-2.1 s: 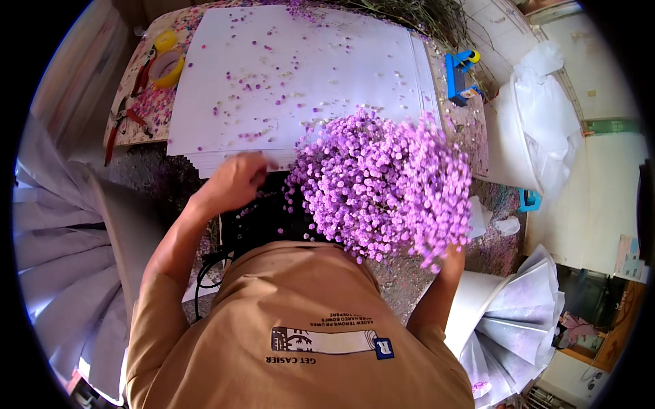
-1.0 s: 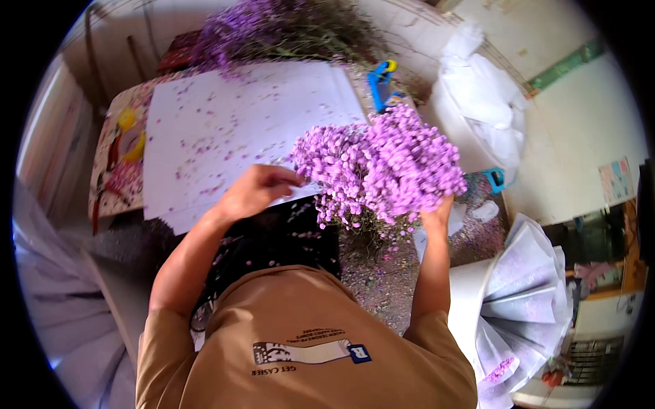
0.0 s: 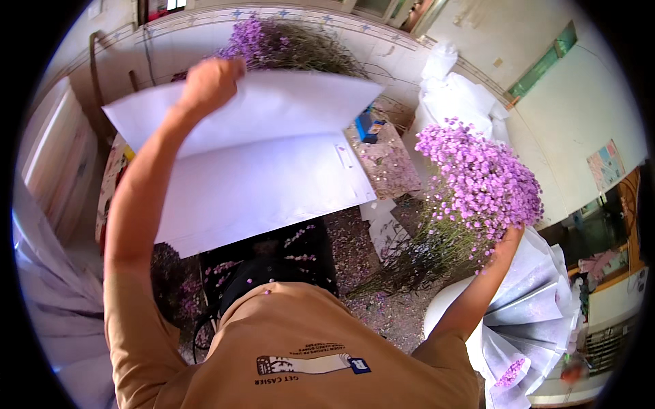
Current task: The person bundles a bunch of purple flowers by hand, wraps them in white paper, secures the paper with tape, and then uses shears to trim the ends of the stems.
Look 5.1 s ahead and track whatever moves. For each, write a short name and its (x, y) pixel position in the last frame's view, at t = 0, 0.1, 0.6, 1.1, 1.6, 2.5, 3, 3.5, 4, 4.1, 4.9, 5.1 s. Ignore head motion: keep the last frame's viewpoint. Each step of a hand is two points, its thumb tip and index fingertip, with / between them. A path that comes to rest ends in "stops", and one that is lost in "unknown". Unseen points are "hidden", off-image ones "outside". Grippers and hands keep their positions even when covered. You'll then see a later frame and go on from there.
bunch of purple flowers: (466, 204) (472, 207) (521, 137) (258, 175) (257, 181) (261, 184) (264, 182) (258, 185) stops
white wrapping paper sheet: (246, 107) (261, 80) (280, 149) (259, 167) stops
left hand: (232, 77)/(240, 74) (245, 44)/(257, 39) (277, 212)/(280, 210) (265, 262)/(276, 243) (224, 171)/(220, 147) (218, 186)/(217, 165) (216, 186)/(214, 167) (217, 189)/(216, 168) (222, 190)/(219, 169) (223, 191)/(219, 168) (222, 191)/(217, 168) (222, 187)/(217, 160)
right hand: (516, 210)/(522, 202) (522, 208)/(528, 200) (569, 103)/(584, 98) (213, 231)/(195, 196) (268, 245)/(260, 229) (279, 162)/(294, 170) (273, 164)/(290, 171) (282, 162)/(284, 165) (287, 157)/(296, 162) (292, 155)/(299, 161) (394, 126)/(385, 125) (404, 148)/(398, 139)

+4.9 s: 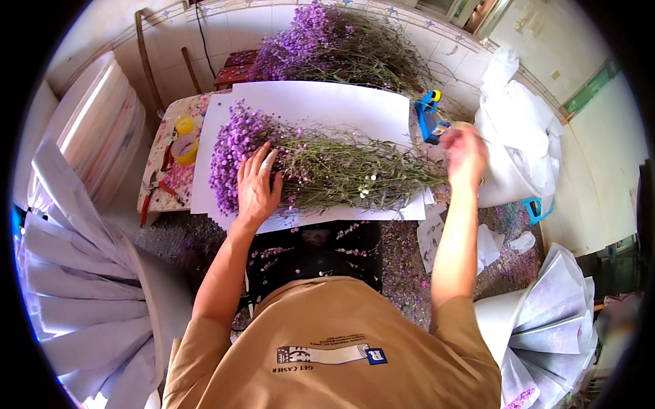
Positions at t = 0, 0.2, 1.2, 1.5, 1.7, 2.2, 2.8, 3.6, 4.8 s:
bunch of purple flowers: (312, 167) (311, 167) (308, 166) (296, 166) (296, 166) (304, 177) (320, 176) (323, 171) (304, 168)
left hand: (278, 174)/(275, 149) (279, 169)/(276, 142) (298, 138)/(296, 120) (332, 259)/(341, 245) (283, 241)/(292, 237) (263, 195)/(274, 185) (259, 185)/(276, 179) (281, 242)/(279, 235) (268, 234)/(269, 224)
right hand: (463, 130)/(453, 127) (471, 154)/(465, 143) (418, 181)/(434, 164) (411, 148)/(414, 136) (338, 103)/(344, 102) (246, 142)/(267, 149) (267, 148)/(283, 138) (285, 182)/(276, 159) (259, 177)/(249, 155)

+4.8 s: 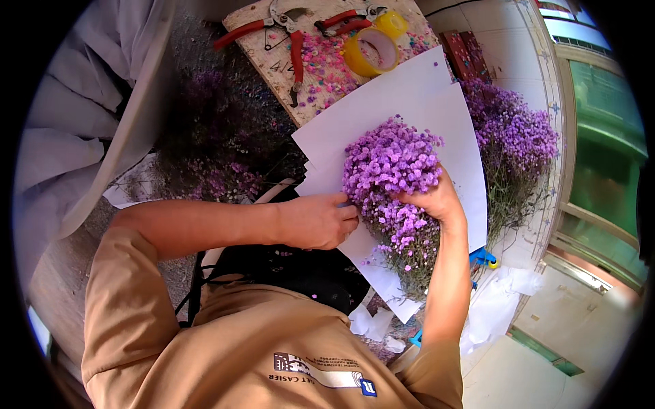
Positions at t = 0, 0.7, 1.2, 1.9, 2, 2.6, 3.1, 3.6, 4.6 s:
bunch of purple flowers: (397, 194) (383, 189) (376, 223) (396, 210) (395, 207) (390, 192) (370, 211) (386, 205) (402, 209)
white wrapping paper sheet: (404, 179) (399, 196) (351, 234) (383, 213) (390, 210) (382, 188) (365, 209) (379, 203) (392, 196)
left hand: (330, 239)/(339, 228) (345, 226)/(357, 214) (379, 214)/(390, 204) (416, 142)/(450, 136) (390, 188)/(451, 175) (395, 177)/(427, 152) (374, 192)/(407, 171) (388, 186)/(441, 172) (382, 167)/(406, 145)
right hand: (393, 198)/(404, 156) (391, 193)/(402, 144) (381, 215)/(385, 178) (400, 226)/(425, 182) (405, 230)/(418, 193) (422, 251)/(443, 202) (413, 255)/(418, 224) (432, 242)/(427, 210) (417, 239)/(425, 206)

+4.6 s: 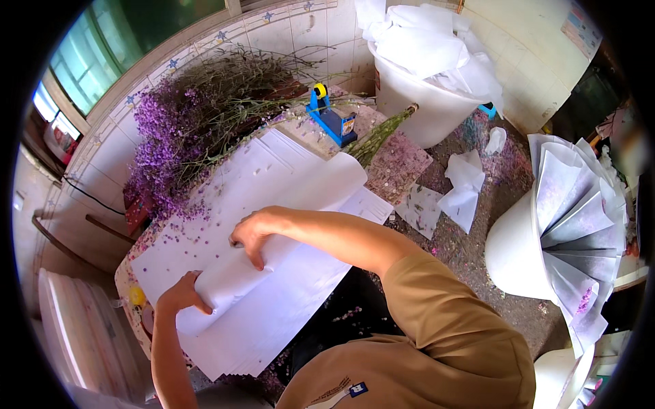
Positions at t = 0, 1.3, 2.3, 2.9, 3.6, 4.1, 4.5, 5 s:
bunch of purple flowers: (281, 230) (250, 295) (247, 305) (265, 281) (265, 278) (260, 286) (272, 274) (287, 256)
white wrapping paper sheet: (276, 235) (250, 295) (249, 302) (267, 279) (268, 274) (262, 284) (272, 274) (287, 256)
left hand: (211, 314)/(204, 274) (279, 306)/(236, 287) (269, 309)/(227, 290) (269, 308)/(229, 289) (269, 307)/(229, 288) (269, 309)/(229, 288) (265, 324)/(225, 290) (265, 325)/(228, 287)
right hand: (264, 267)/(242, 250) (293, 287)/(240, 249) (320, 313)/(297, 306) (348, 233)/(330, 212) (350, 225)/(334, 205) (362, 238)/(345, 217) (308, 294)/(284, 276) (336, 102)/(346, 110)

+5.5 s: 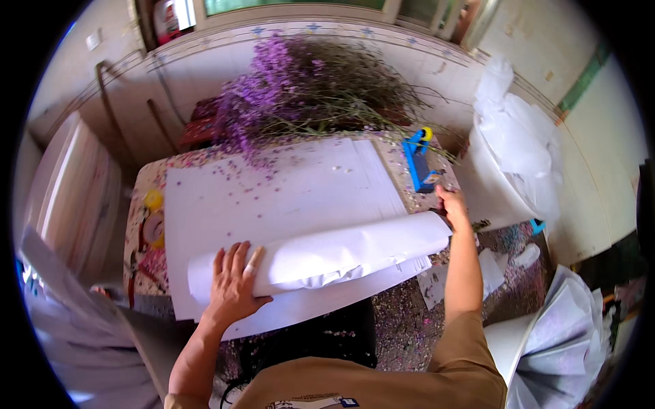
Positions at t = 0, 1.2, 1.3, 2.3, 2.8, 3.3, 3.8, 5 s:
bunch of purple flowers: (322, 256) (322, 258) (329, 256) (299, 260) (287, 263) (305, 255) (334, 246) (304, 244)
white wrapping paper sheet: (322, 256) (322, 258) (329, 256) (299, 260) (287, 263) (305, 255) (334, 246) (298, 244)
left hand: (269, 299)/(263, 249) (256, 261)/(251, 241) (261, 259)/(256, 239) (203, 277)/(184, 265) (201, 271)/(203, 271) (195, 280)/(198, 278) (285, 274)/(294, 226) (334, 242)/(346, 217)
right hand: (437, 186)/(440, 193) (429, 176)/(430, 188) (455, 166)/(456, 175) (441, 190)/(443, 201) (216, 272)/(231, 272) (220, 254)/(226, 221) (324, 272)/(306, 233) (381, 236)/(378, 229)

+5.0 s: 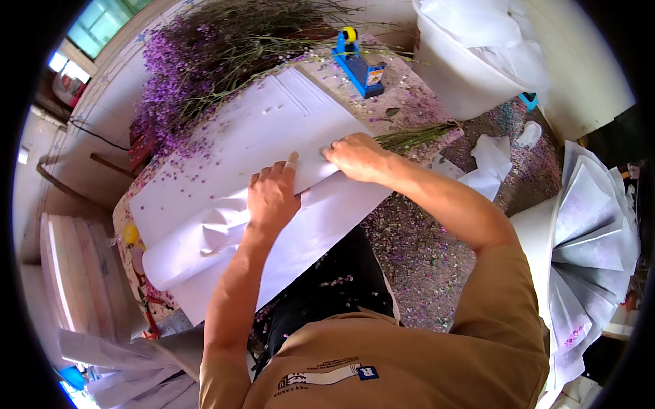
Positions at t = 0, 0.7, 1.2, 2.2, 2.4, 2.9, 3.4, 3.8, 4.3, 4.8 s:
bunch of purple flowers: (261, 204) (256, 183) (255, 205) (288, 142) (287, 135) (307, 124) (292, 146) (290, 153) (291, 174) (280, 195)
white wrapping paper sheet: (256, 208) (251, 186) (250, 208) (283, 143) (287, 135) (307, 125) (287, 146) (288, 153) (286, 175) (273, 195)
left hand: (291, 189)/(291, 157) (297, 165)/(310, 138) (310, 197)/(327, 166) (367, 142)/(371, 123) (363, 133)/(367, 115) (379, 127)/(386, 116) (379, 133)/(384, 112) (388, 146)/(388, 127) (394, 167)/(400, 108) (364, 238)/(369, 203)
right hand: (342, 160)/(337, 154) (343, 146)/(327, 132) (346, 165)/(333, 144) (368, 58)/(378, 63) (406, 114)/(407, 112) (383, 131)/(382, 131) (377, 83)/(378, 84) (392, 100)/(398, 98) (418, 166)/(412, 143) (423, 212)/(408, 176)

